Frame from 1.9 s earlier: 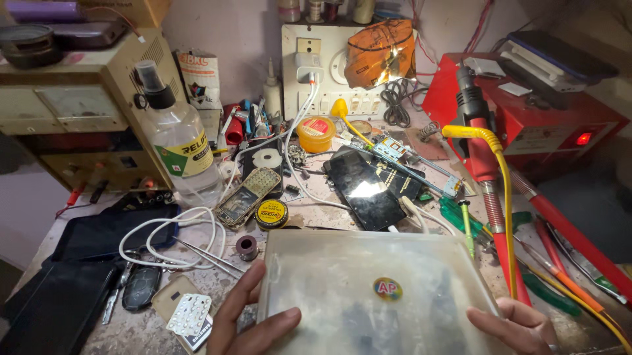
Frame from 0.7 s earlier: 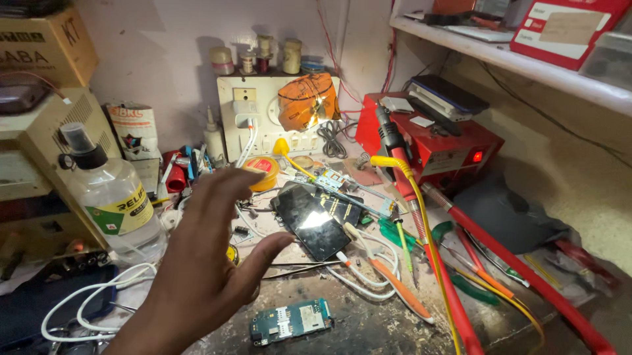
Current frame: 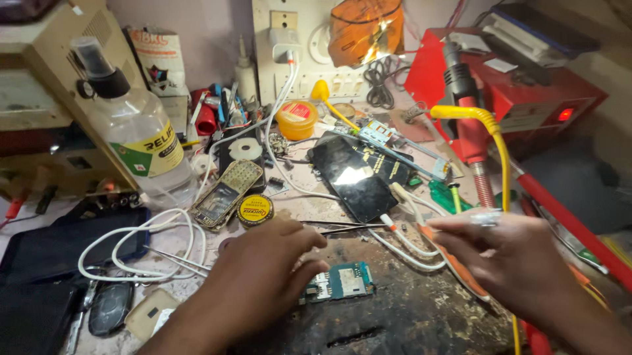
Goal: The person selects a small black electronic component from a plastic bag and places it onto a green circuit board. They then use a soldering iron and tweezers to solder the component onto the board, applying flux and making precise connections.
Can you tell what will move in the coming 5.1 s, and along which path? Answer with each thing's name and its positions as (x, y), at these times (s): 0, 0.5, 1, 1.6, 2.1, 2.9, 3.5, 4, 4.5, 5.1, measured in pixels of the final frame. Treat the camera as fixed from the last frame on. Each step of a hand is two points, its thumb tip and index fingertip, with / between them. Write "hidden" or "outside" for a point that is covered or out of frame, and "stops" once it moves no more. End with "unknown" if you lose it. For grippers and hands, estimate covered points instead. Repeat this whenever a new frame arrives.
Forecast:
green circuit board: (332, 283) (336, 287) (345, 283) (361, 274) (368, 270) (368, 266) (363, 284) (364, 285) (360, 280) (351, 278)
small black electronic component: hidden hidden hidden hidden (388, 253) (386, 255) (382, 258) (384, 264) (381, 266) (375, 273)
left hand: (322, 268)/(319, 247) (322, 328)/(311, 282) (352, 317)/(333, 276) (365, 293)/(362, 270) (373, 288)/(386, 255) (382, 286)/(388, 273) (374, 281)/(396, 266) (370, 288)/(395, 266) (364, 286)/(388, 267) (365, 288)/(370, 280)
right hand: (443, 235)/(442, 214) (415, 236)/(417, 227) (398, 262)/(382, 252) (410, 256)/(403, 242) (398, 274)/(402, 257) (395, 267)/(396, 250) (396, 274)/(390, 256) (397, 281)/(390, 259) (396, 283)/(389, 261) (390, 287)/(384, 263)

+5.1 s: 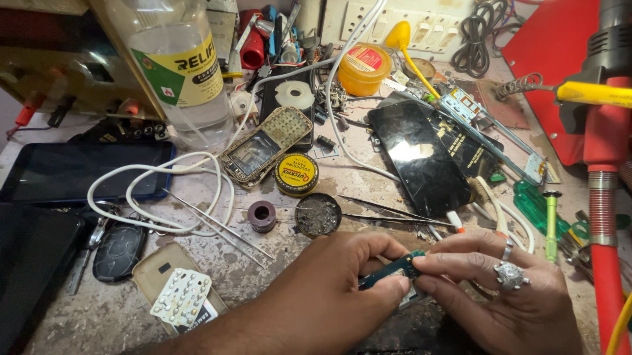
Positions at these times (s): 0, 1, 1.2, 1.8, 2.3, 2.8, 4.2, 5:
green circuit board: (392, 278) (390, 277) (386, 288) (379, 296) (371, 286) (371, 280) (357, 281) (357, 281)
small black electronic component: (410, 268) hidden hidden hidden hidden (457, 244) (421, 270) (422, 270)
left hand: (400, 287)/(405, 276) (405, 290)/(408, 284) (397, 294)/(405, 288) (388, 298)/(401, 295) (377, 286)/(380, 272) (359, 280)/(375, 259) (406, 273)/(413, 260) (403, 273)/(409, 241)
right hand: (424, 288)/(424, 261) (419, 292)/(433, 267) (419, 305)/(436, 275) (413, 319)/(418, 277) (416, 288)/(416, 268) (473, 240)/(458, 250) (438, 268)/(420, 269) (439, 277)/(426, 261)

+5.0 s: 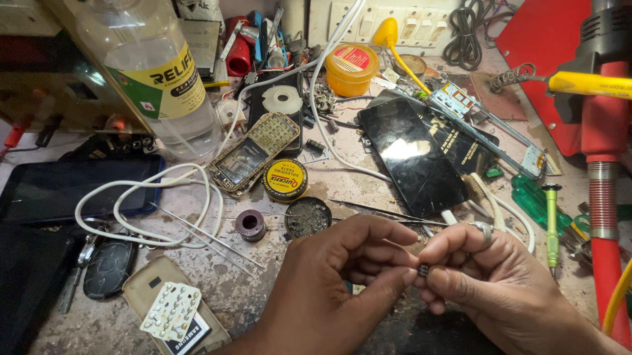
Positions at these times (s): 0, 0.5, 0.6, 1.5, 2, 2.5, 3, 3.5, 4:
green circuit board: (354, 289) (354, 289) (354, 289) (354, 289) (355, 283) (362, 277) (358, 277) (362, 281) (365, 281)
small black electronic component: (423, 270) (419, 274) (416, 273) hidden hidden hidden hidden (383, 260) (382, 261)
left hand: (402, 275)/(407, 242) (402, 277)/(404, 241) (398, 276)/(403, 243) (262, 141)/(266, 124) (363, 307)/(361, 245) (365, 302)/(366, 255) (368, 307)/(368, 256) (370, 299)/(374, 259) (368, 297)/(370, 262)
right hand: (442, 277)/(428, 261) (437, 279)/(425, 263) (435, 280)/(426, 263) (442, 239)/(431, 225) (425, 252)/(415, 238) (403, 239)/(388, 231) (404, 265)/(385, 257) (401, 269)/(401, 244) (402, 269)/(398, 248)

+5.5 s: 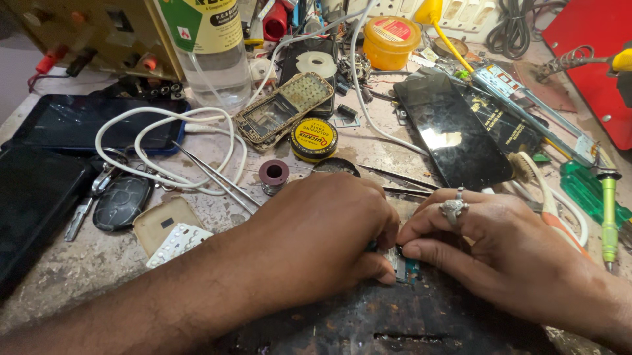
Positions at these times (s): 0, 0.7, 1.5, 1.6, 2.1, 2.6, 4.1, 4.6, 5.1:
green circuit board: (391, 261) (385, 261) (372, 266) (372, 266) (369, 266) (369, 266) (363, 259) stops
yellow soldering iron: (621, 60) (621, 60) (621, 60) (621, 60) (621, 60) (621, 60) (621, 60) (621, 60) (603, 35)
left hand: (388, 287)/(373, 254) (390, 259)/(403, 244) (373, 261)/(378, 254) (372, 260)/(377, 254) (372, 260)/(371, 253) (371, 261)/(368, 254) (364, 254)/(356, 246) (365, 248)/(364, 237) (366, 248)/(365, 241)
right hand: (413, 252)/(409, 242) (416, 281)/(413, 234) (392, 295)/(396, 242) (390, 294)/(393, 241) (392, 296)/(391, 242) (390, 295)/(388, 245) (398, 252)/(393, 236) (576, 147)/(626, 124) (583, 50)/(604, 48)

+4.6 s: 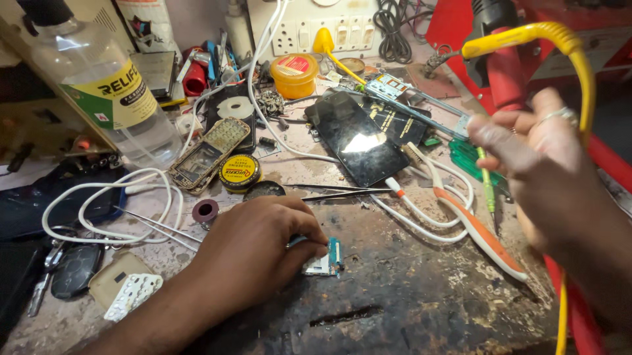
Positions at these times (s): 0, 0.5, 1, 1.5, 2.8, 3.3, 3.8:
green circuit board: (315, 258) (318, 259) (326, 264) (323, 271) stops
yellow soldering iron: (472, 48) (465, 31) (504, 46) (458, 178) (430, 180) (429, 178) (423, 175)
left hand: (323, 253)/(322, 244) (325, 253)/(324, 247) (332, 257)/(330, 253) (328, 262)/(322, 259) stops
right hand: (471, 123)/(511, 93) (463, 41)/(480, 36) (496, 58)/(496, 56) (498, 146)/(492, 148) (472, 153)/(473, 148) (467, 148)/(473, 143) (450, 140)/(467, 140)

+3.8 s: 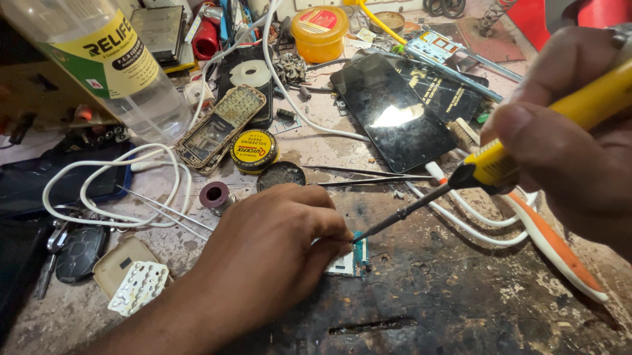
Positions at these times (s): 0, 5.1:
green circuit board: (341, 258) (350, 250)
left hand: (347, 252)/(342, 248) (355, 283)/(345, 236)

